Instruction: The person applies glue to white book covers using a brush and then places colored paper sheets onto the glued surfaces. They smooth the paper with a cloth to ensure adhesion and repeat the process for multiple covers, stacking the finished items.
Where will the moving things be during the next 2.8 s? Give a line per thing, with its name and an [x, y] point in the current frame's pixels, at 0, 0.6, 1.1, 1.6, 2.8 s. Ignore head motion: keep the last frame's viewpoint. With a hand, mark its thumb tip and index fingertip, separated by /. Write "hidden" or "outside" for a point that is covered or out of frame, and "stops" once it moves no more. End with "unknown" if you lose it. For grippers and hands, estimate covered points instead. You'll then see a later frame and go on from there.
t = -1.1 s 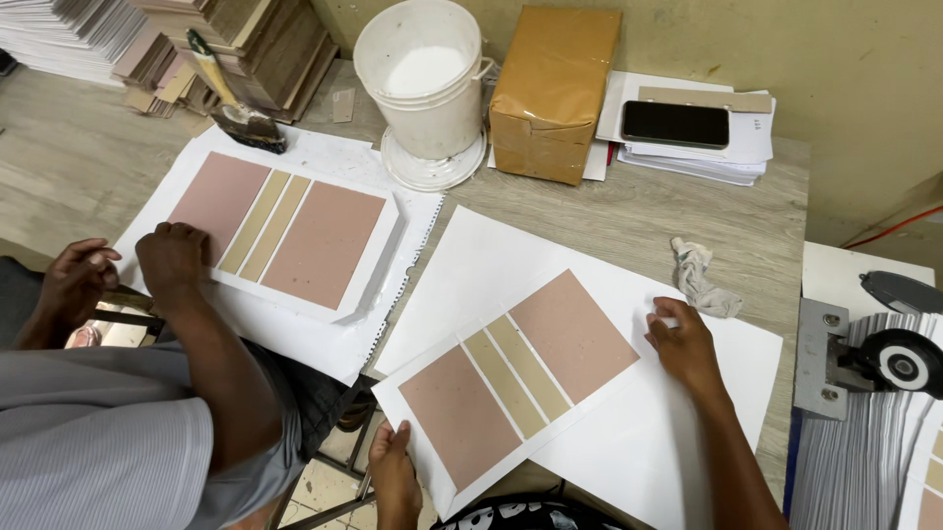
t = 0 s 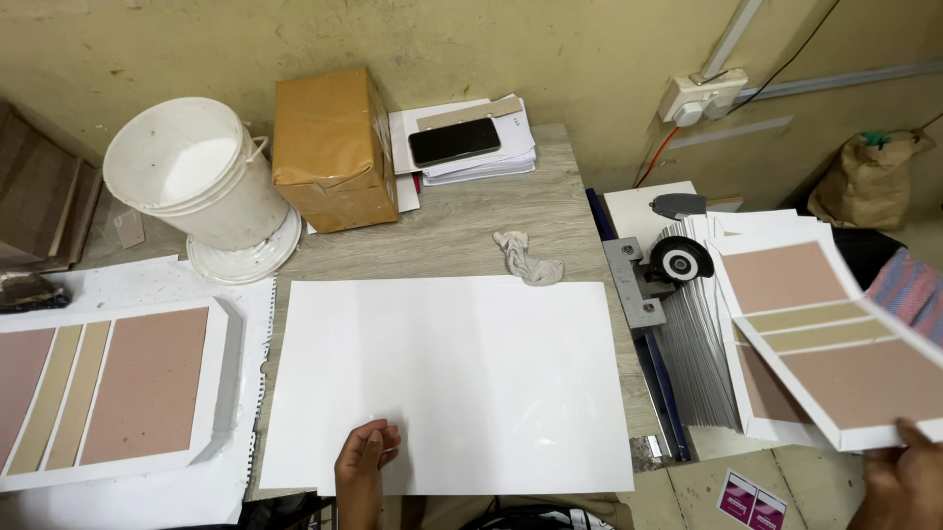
white book cover with pink and tan panels: [818, 330] [798, 344] [808, 335] [784, 337] [804, 343]
left hand: [375, 442]/[387, 433] [385, 443]/[397, 434] [737, 452]/[743, 414] [747, 457]/[757, 403] [740, 457]/[755, 401]
right hand: [910, 442]/[928, 432] [827, 477]/[803, 425] [749, 386]/[745, 366] [837, 389]/[846, 372] [779, 351]/[778, 346]

